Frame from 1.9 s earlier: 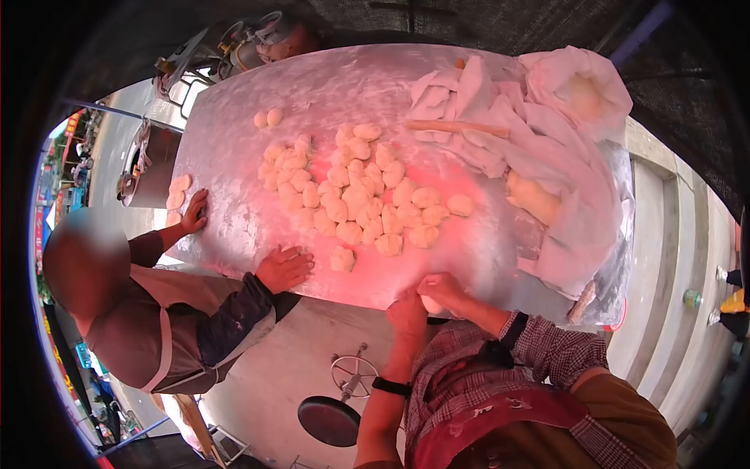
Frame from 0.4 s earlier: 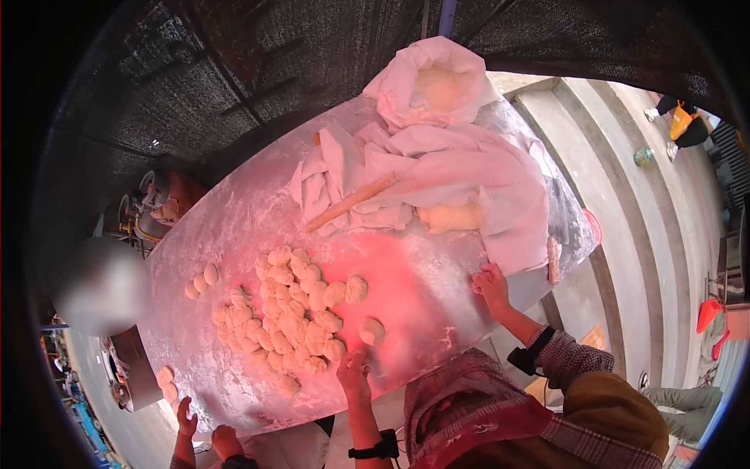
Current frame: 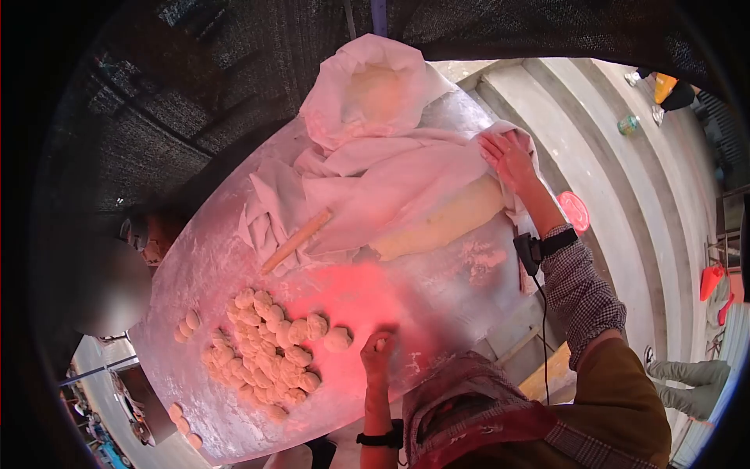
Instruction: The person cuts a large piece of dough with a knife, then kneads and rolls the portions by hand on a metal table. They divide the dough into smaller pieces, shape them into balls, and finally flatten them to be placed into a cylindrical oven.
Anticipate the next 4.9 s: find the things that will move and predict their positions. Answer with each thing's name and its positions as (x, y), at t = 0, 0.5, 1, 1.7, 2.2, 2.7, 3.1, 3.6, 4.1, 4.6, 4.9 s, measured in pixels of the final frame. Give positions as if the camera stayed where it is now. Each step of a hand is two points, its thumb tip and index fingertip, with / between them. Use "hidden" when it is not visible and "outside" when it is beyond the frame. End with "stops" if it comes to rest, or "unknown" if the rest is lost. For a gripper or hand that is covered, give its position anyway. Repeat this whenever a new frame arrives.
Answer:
white cover cloth: (404, 178) (413, 158) (407, 161) (399, 155) (415, 145) stops
large dough slab: (445, 223) (445, 223) (448, 211) (443, 200) (442, 195) (452, 205) (455, 207) (457, 189) (463, 188) stops
cleaver with wooden handle: (529, 249) (529, 249) (529, 249) (529, 249) (532, 234) (535, 221) (555, 234) (436, 184) (451, 198) (483, 227) (471, 237)
dough portion: hidden hidden hidden hidden hidden hidden hidden hidden (441, 239) (441, 249) (443, 269)
left hand: (391, 339)/(389, 336) (387, 158)/(380, 158) (457, 210)/(433, 186) (450, 157)/(426, 134) (459, 228)/(448, 212) (430, 189)/(409, 173) (422, 215)/(408, 202) (414, 190)/(395, 182) (446, 266)/(429, 250) (451, 251)/(429, 230) (410, 268)/(382, 257)
right hand: (496, 135)/(492, 130) (483, 123)/(482, 121) (475, 149)/(487, 130) (450, 144)/(442, 128) (459, 207)/(447, 190) (524, 269)/(537, 238) (557, 271)/(548, 271) (462, 204)/(460, 200) (488, 212)/(487, 212) (514, 245)/(514, 241) (492, 272)/(490, 265)

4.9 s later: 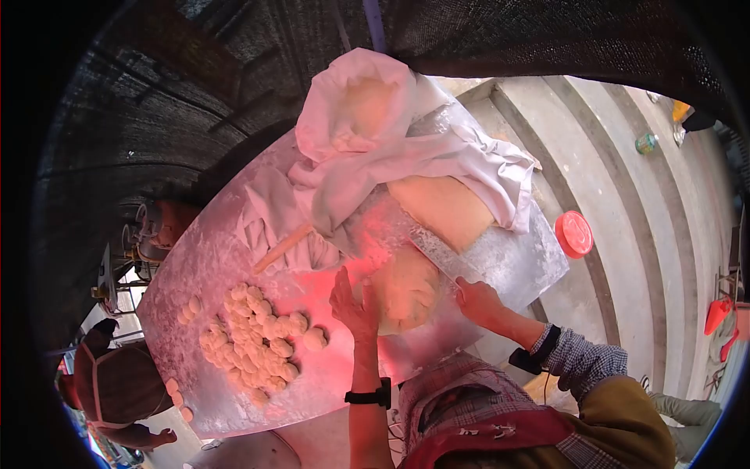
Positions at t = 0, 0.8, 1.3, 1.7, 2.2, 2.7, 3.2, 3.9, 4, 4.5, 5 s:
cleaver with wooden handle: (443, 258) (533, 262) stops
dough portion: (404, 288) (391, 303) (360, 317) (348, 312) (353, 340) (348, 317) (365, 336) (356, 313) (357, 317) (363, 300) (381, 325)
left hand: (372, 285)/(349, 272) (345, 309)/(347, 301) (326, 308)/(309, 302) (353, 326)/(328, 321) (346, 309)/(348, 302) (333, 284)/(325, 274) (360, 332)/(354, 324) (328, 298)/(327, 298) (343, 322)/(332, 315) (404, 327)/(413, 327) (376, 307)/(369, 304)
right hand: (459, 295)/(461, 287) (441, 304)/(443, 282) (344, 322)/(334, 302) (348, 270)/(351, 253) (348, 321)/(345, 309) (334, 280)/(332, 269) (361, 338)/(357, 329) (328, 278)/(322, 268) (359, 273)/(365, 248) (353, 265)/(348, 250) (393, 329)/(389, 315)

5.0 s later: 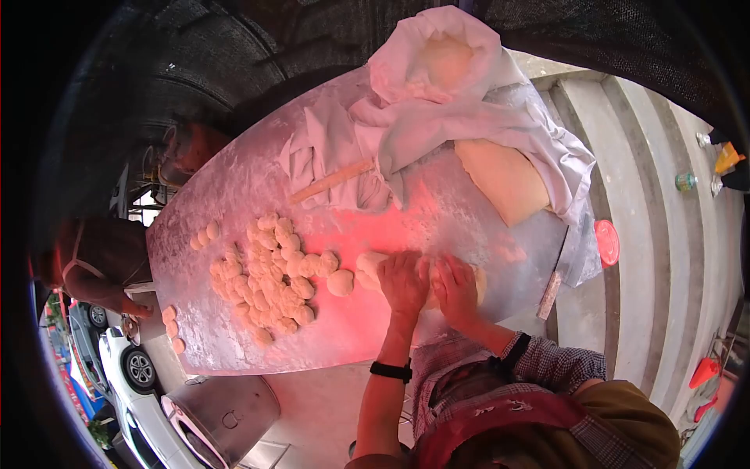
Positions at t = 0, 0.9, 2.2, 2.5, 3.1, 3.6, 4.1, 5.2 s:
dough portion: (427, 280) (408, 269) (424, 250) (447, 269) (432, 254) (428, 243) (419, 260) (412, 267)
left hand: (427, 260)/(418, 256) (369, 238)/(352, 238) (402, 202)/(392, 198) (407, 238)/(400, 231) (393, 209)/(387, 202) (397, 248)/(381, 238) (389, 228)/(397, 235) (368, 215)/(375, 223)
right hand: (439, 286)/(439, 270) (430, 265)/(437, 247) (409, 206)/(411, 198) (418, 248)/(420, 243) (396, 215)/(394, 201) (467, 259)/(470, 257) (415, 260)/(413, 253) (421, 225)/(425, 223)

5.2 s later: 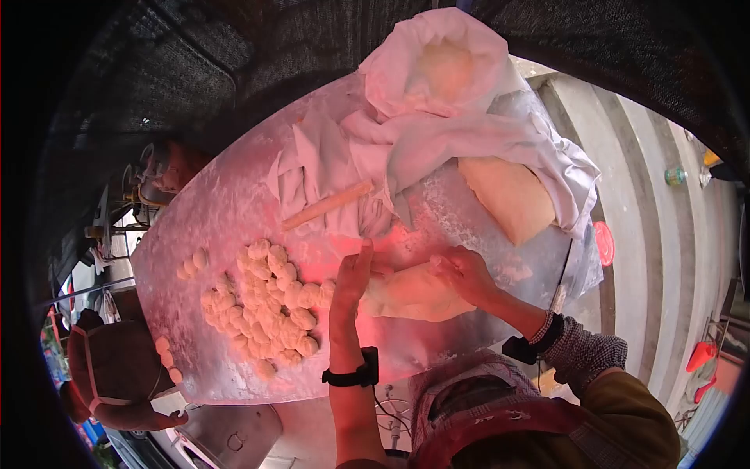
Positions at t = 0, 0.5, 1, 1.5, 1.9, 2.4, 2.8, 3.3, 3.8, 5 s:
dough portion: (420, 293) (432, 280) (432, 280) (432, 280) (418, 305) (414, 299) (417, 291) (426, 315) (419, 299) (415, 294)
left hand: (373, 246)/(380, 252) (333, 226)/(311, 236) (333, 226)/(312, 237) (406, 227)/(369, 215) (455, 334)/(447, 313) (455, 313)/(439, 287) (364, 255)/(369, 262) (413, 295)/(399, 283) (397, 255)/(387, 253) (391, 267)/(373, 270)
right hand: (435, 259)/(438, 255) (449, 98)/(442, 84) (429, 88)/(425, 78) (478, 215)/(471, 210) (468, 252)/(475, 225) (461, 288)/(447, 271) (448, 318)/(455, 299) (426, 317)/(419, 299) (405, 259)/(398, 244) (413, 259)/(410, 240)

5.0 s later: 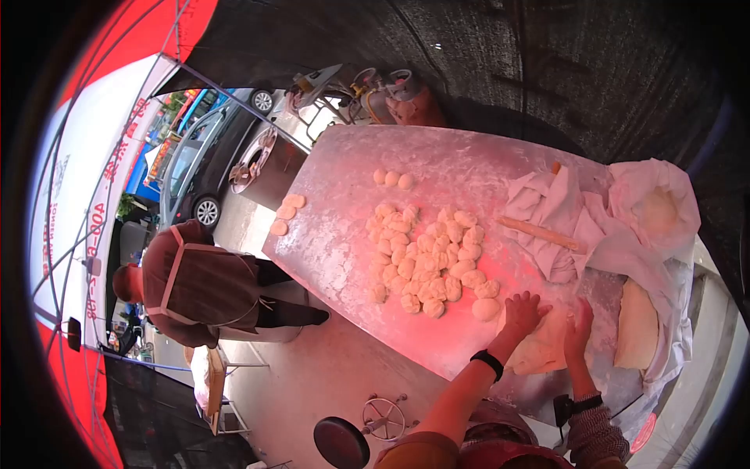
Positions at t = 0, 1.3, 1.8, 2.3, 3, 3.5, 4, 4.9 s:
dough portion: (541, 340) (519, 352) (533, 329) (533, 362) (543, 327) (526, 363) (511, 362) (556, 313)
left hand: (548, 308)/(533, 301) (549, 358)/(546, 339) (552, 296)/(545, 301) (534, 372)/(529, 356) (538, 293)/(528, 299) (536, 374)/(533, 354) (493, 352)/(487, 351) (607, 340)/(612, 319)
right hand: (571, 313)/(577, 300) (556, 341)/(564, 332) (566, 298)/(569, 300) (534, 384)/(541, 369) (550, 296)/(556, 296) (540, 376)/(548, 362) (570, 365)/(577, 363) (586, 431)/(612, 427)

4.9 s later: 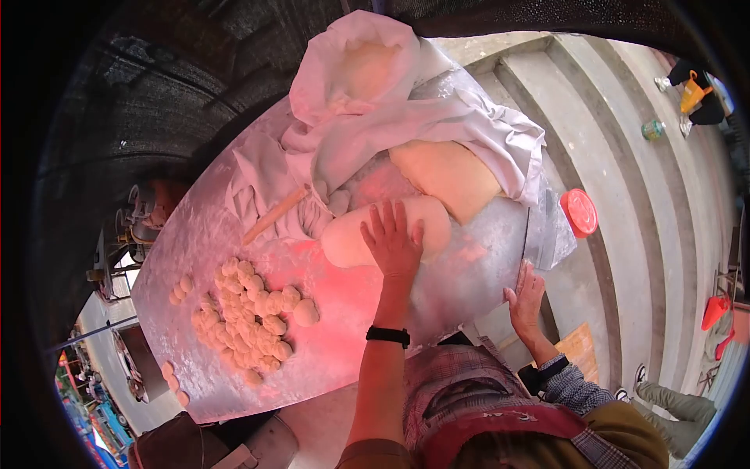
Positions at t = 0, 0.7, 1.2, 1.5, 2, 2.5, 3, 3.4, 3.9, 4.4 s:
cleaver with wooden handle: (543, 237) (390, 234) (336, 244) (335, 243) (391, 246) (399, 228) (425, 248) (542, 227) (528, 233) (528, 233)
dough portion: (384, 232) (401, 228) (403, 239) (403, 239) (403, 239) (403, 239) (400, 263) (392, 275) (410, 311) (417, 304)
long dough strip: hidden hidden hidden hidden hidden (372, 236) (372, 236) (372, 236) (364, 231) (365, 217)
left hand: (417, 223)/(397, 204) (372, 277)/(343, 267) (312, 251)/(308, 251) (309, 250)/(309, 245) (358, 261)/(355, 256) (368, 237)/(368, 233) (373, 293)/(347, 279) (405, 313)/(381, 297) (430, 337)/(405, 311) (404, 300)/(389, 293)
right hand: (510, 294)/(531, 265) (438, 247)/(439, 238) (367, 238)/(367, 232) (362, 243)/(361, 231) (434, 236)/(437, 233) (434, 231)/(434, 224) (480, 250)/(476, 243) (541, 278)/(549, 255) (403, 253)/(385, 225) (413, 301)/(407, 285)

